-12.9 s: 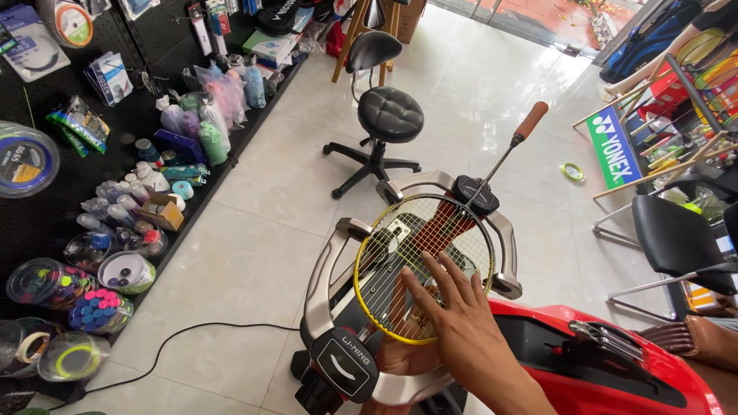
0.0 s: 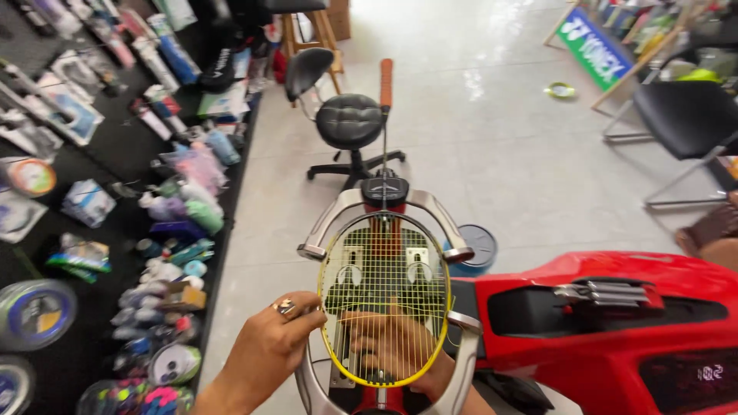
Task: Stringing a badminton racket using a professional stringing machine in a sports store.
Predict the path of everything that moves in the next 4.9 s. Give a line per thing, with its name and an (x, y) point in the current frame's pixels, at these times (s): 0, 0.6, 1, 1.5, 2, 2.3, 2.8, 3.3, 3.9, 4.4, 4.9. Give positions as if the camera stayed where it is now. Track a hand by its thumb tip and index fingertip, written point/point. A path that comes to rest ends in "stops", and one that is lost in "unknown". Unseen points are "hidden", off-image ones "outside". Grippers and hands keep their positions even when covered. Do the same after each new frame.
yellow and black badminton racket: (385, 294) (377, 307) (357, 302) (373, 301) (378, 304) stops
stringing machine turntable with silver arms: (386, 309) (371, 327) (352, 323) (378, 317) (381, 320) (382, 324) stops
thin yellow racket string: (346, 309) (351, 315) (313, 321) (329, 320) (332, 322) (328, 326) (330, 324) stops
right hand: outside/(353, 404) (380, 352)/(381, 332) (313, 338)/(316, 329) (337, 324)/(336, 317) (343, 334)/(338, 321) (345, 338)/(335, 323) (344, 333)/(337, 324) (341, 328)/(338, 322) stops

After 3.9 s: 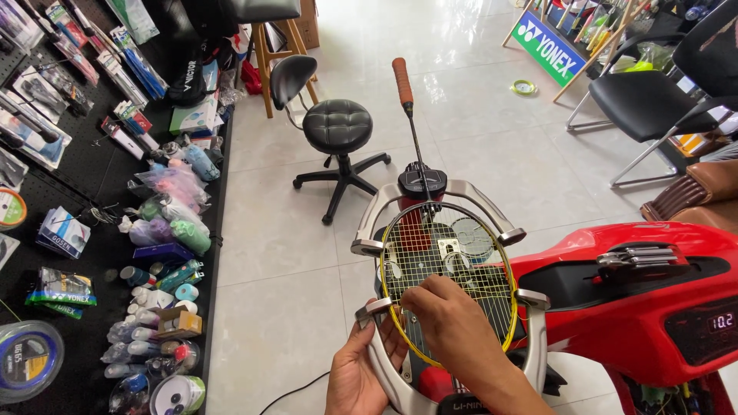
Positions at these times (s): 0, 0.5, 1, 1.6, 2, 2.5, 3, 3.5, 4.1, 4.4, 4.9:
thin yellow racket string: (400, 303) (400, 302) (401, 301) (401, 301) (399, 301) (392, 305) (389, 302) (388, 301) (416, 297) (440, 295) (482, 294)
left hand: (369, 323)/(376, 301) (367, 322)/(375, 299) (367, 323)/(375, 299) (369, 323)/(376, 299) (367, 321)/(377, 299) (378, 326)/(361, 308) (378, 329)/(379, 303) (385, 313)/(377, 302) (360, 327)/(354, 316) (373, 327)/(367, 326) (357, 310)/(352, 301)
right hand: (411, 304)/(408, 303) (410, 304)/(407, 302) (411, 303)/(409, 301) (409, 306)/(408, 302) (408, 303)/(406, 301) (398, 300)/(404, 288) (393, 296)/(404, 288) (393, 297)/(402, 288) (457, 285)/(465, 263) (520, 281)/(507, 279) (549, 286)/(553, 283)

